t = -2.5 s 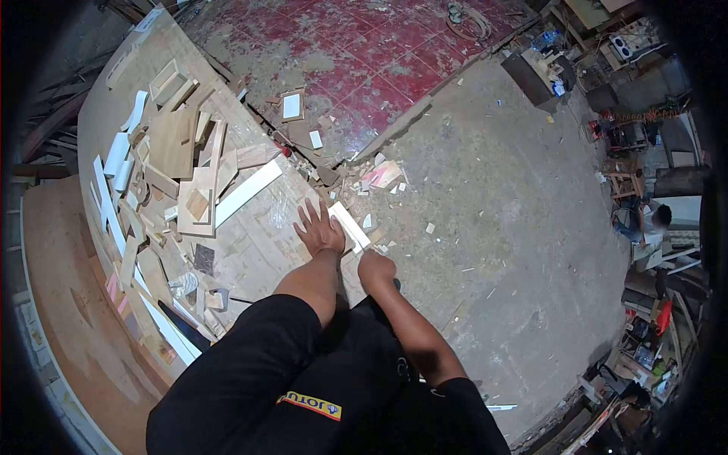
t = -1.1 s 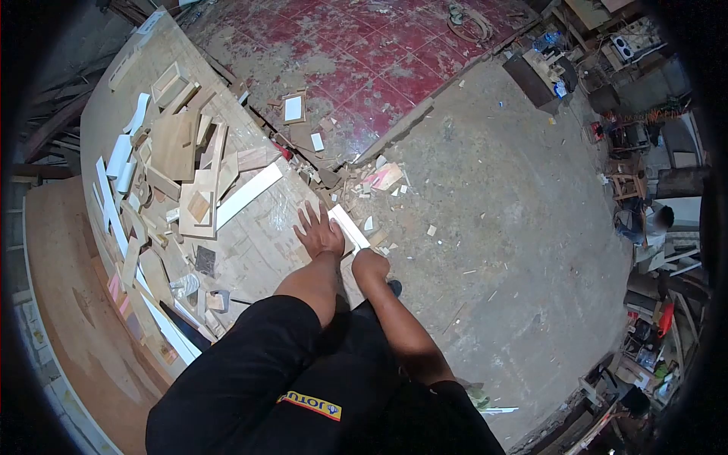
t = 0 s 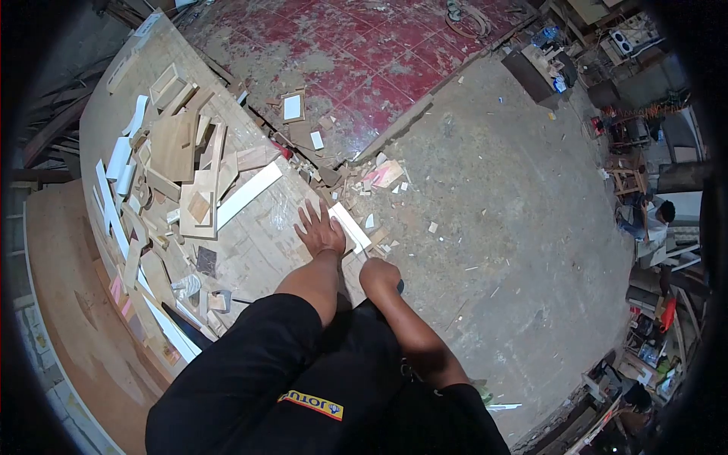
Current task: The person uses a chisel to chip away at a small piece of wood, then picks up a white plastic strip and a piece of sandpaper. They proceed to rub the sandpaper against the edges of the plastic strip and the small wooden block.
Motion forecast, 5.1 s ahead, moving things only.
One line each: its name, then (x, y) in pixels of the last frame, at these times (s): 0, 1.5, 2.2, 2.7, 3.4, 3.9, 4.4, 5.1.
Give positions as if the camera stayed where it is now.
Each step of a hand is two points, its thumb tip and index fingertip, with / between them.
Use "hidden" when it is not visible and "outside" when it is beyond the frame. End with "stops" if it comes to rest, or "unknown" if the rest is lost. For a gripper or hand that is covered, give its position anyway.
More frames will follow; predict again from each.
white plastic strip: (353, 225) (366, 239) stops

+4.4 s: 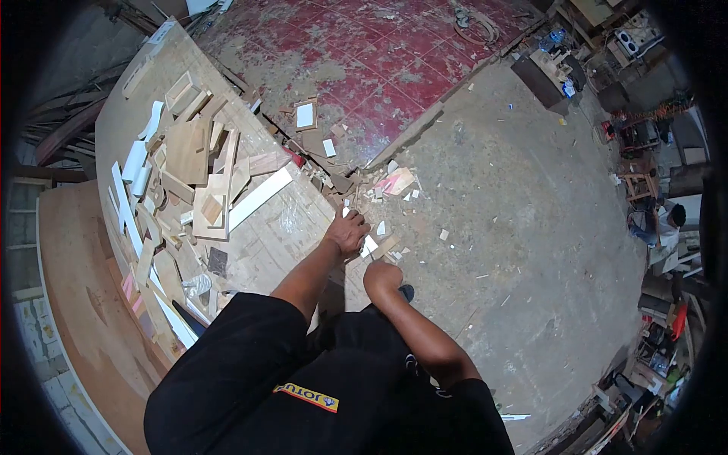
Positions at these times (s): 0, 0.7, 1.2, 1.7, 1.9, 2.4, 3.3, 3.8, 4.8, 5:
thin saw blade with black handle: (372, 257) (371, 254) (374, 262) (373, 259) hidden hidden (374, 262) (374, 262) (394, 252) (402, 249)
right hand: (376, 272)/(377, 272) (376, 269)/(376, 269) (384, 279)/(385, 281) (380, 274)/(380, 275) (378, 270)/(376, 270) (377, 267)/(376, 268) (384, 278)/(385, 280) (382, 281)/(382, 281) (410, 282)/(410, 280) (415, 283)/(421, 278)

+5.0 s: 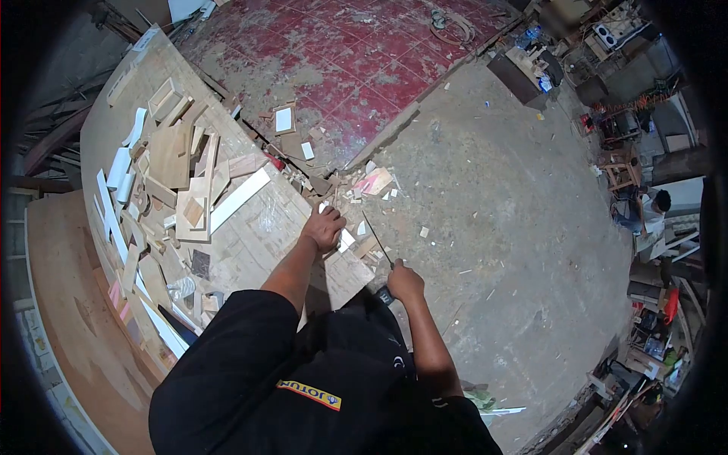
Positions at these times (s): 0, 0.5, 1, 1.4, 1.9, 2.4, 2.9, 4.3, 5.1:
thin saw blade with black handle: (379, 242) (386, 233) (384, 245) (344, 223) (325, 193) (293, 187) (255, 234) (260, 257) (228, 289)
white plastic strip: (349, 238) (346, 240) (325, 244) (322, 240) (311, 226) (298, 250) (287, 292) (294, 291) (239, 325)
white plastic strip: (344, 242) (342, 246) (297, 227) (273, 255) (274, 273) (266, 278) (268, 303) (260, 317) (254, 324)
small rectangular plywood board: hidden hidden (299, 258) (299, 258) (299, 258) (299, 258) (299, 258) (281, 266) (301, 251)
left hand: (340, 231)/(341, 227) (339, 230)/(339, 226) (290, 233)/(289, 230) (272, 258)/(270, 256) (273, 274)/(269, 272) (273, 285)/(266, 281) (267, 304)/(268, 295) (264, 318)/(260, 315) (247, 327)/(250, 324)
right hand: (393, 275)/(399, 270) (387, 273)/(393, 266) (390, 283)/(393, 280) (345, 257)/(353, 253) (335, 235)/(343, 229) (312, 228)/(318, 226) (289, 265)/(291, 262) (283, 295)/(287, 292) (257, 318)/(265, 320)

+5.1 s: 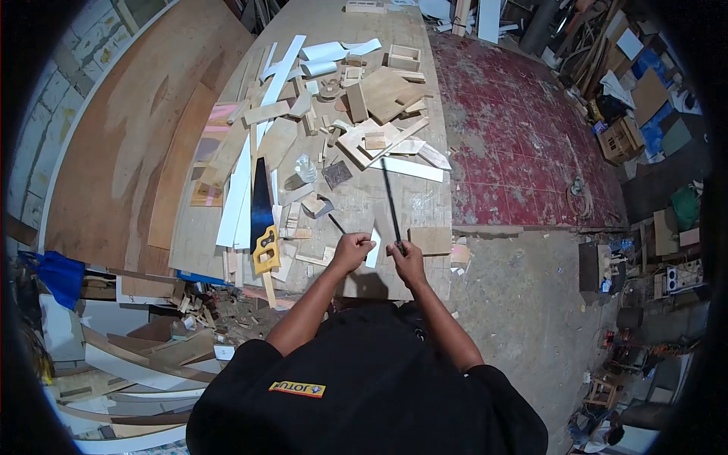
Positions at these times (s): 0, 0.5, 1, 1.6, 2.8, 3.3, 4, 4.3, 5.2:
white plastic strip: (377, 235) (379, 226) (373, 223) (351, 234) (411, 230) (408, 241) (418, 235) (408, 222) (388, 210)
sandpaper with small wooden block: (317, 206) (317, 206) (317, 206) (317, 206) (319, 207) (323, 204) (320, 204) (320, 205) (366, 220)
left hand: (375, 243)/(374, 244) (372, 238)/(372, 236) (370, 228)/(375, 231) (349, 240)/(354, 239) (311, 216)/(313, 209) (316, 206)/(318, 202) (322, 212)/(314, 197) (325, 201)/(315, 198) (362, 220)/(359, 230)
right hand: (389, 245)/(389, 252) (388, 251)/(389, 257) (385, 243)/(386, 248) (392, 242)/(397, 244) (417, 244)/(415, 236) (423, 254)/(422, 249) (426, 249)/(429, 243) (409, 237)/(409, 230) (381, 223)/(379, 231)

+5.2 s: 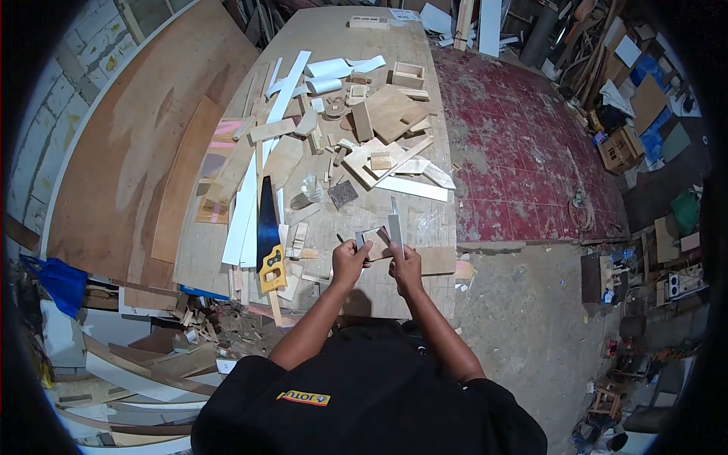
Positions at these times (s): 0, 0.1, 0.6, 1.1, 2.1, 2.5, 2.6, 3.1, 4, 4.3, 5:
white plastic strip: (396, 233) (399, 233) (426, 238) (416, 245) (403, 255) (399, 255) (399, 255) (403, 257) (415, 261) (404, 255) (411, 259)
sandpaper with small wooden block: (373, 242) (376, 242) (398, 248) (398, 257) (386, 266) (386, 264) (387, 264) (389, 266) (386, 261) (392, 261) (389, 253)
left hand: (370, 242)/(367, 252) (373, 243)/(370, 252) (393, 248)/(388, 255) (393, 257)/(389, 262) (381, 267)/(383, 273) (388, 265)/(392, 269) (388, 264)/(394, 267) (377, 259)/(395, 258) (376, 254)/(389, 255) (387, 257)/(398, 254) (380, 247)/(393, 249)
right hand: (389, 246)/(387, 253) (397, 244)/(393, 254) (416, 247)/(411, 250) (413, 255)/(410, 261) (393, 268)/(399, 269) (387, 270)/(394, 266) (386, 272)/(393, 264) (410, 261)/(401, 261) (413, 263)/(406, 255) (405, 261)/(405, 252) (417, 260)/(411, 254)

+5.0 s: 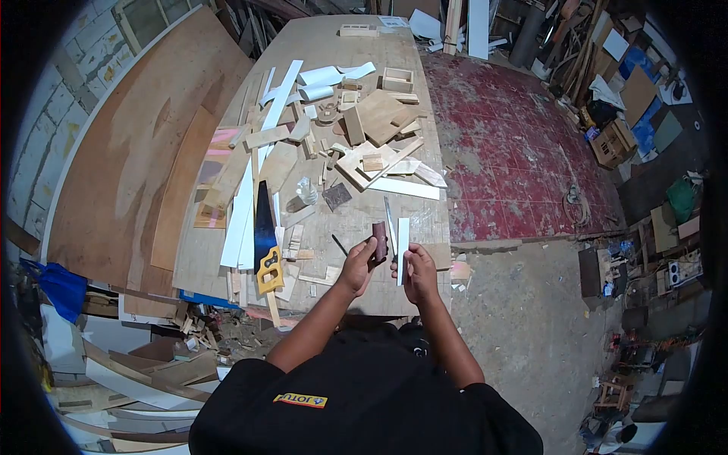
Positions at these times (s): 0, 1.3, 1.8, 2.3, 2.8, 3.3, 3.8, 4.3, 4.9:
white plastic strip: (403, 250) (400, 248) (398, 258) (399, 234) (404, 229) (423, 210) (439, 194) (423, 224) (422, 231)
sandpaper with small wooden block: (380, 242) (386, 240) (384, 247) (386, 242) (390, 245) (392, 250) (403, 258) (380, 245) (378, 249)
left hand: (372, 239)/(384, 241) (378, 236)/(392, 237) (375, 242)/(392, 240) (378, 240)/(394, 237) (384, 244)/(399, 237) (382, 249)/(397, 247) (393, 256)/(409, 257) (369, 242)/(386, 242) (367, 246)/(384, 243)
right hand: (408, 251)/(402, 246) (401, 255)/(402, 239) (402, 259)/(403, 254) (404, 236)/(404, 232) (408, 230)/(408, 226) (428, 211)/(428, 209) (444, 197)/(442, 193) (435, 224)/(420, 214) (430, 232)/(420, 220)

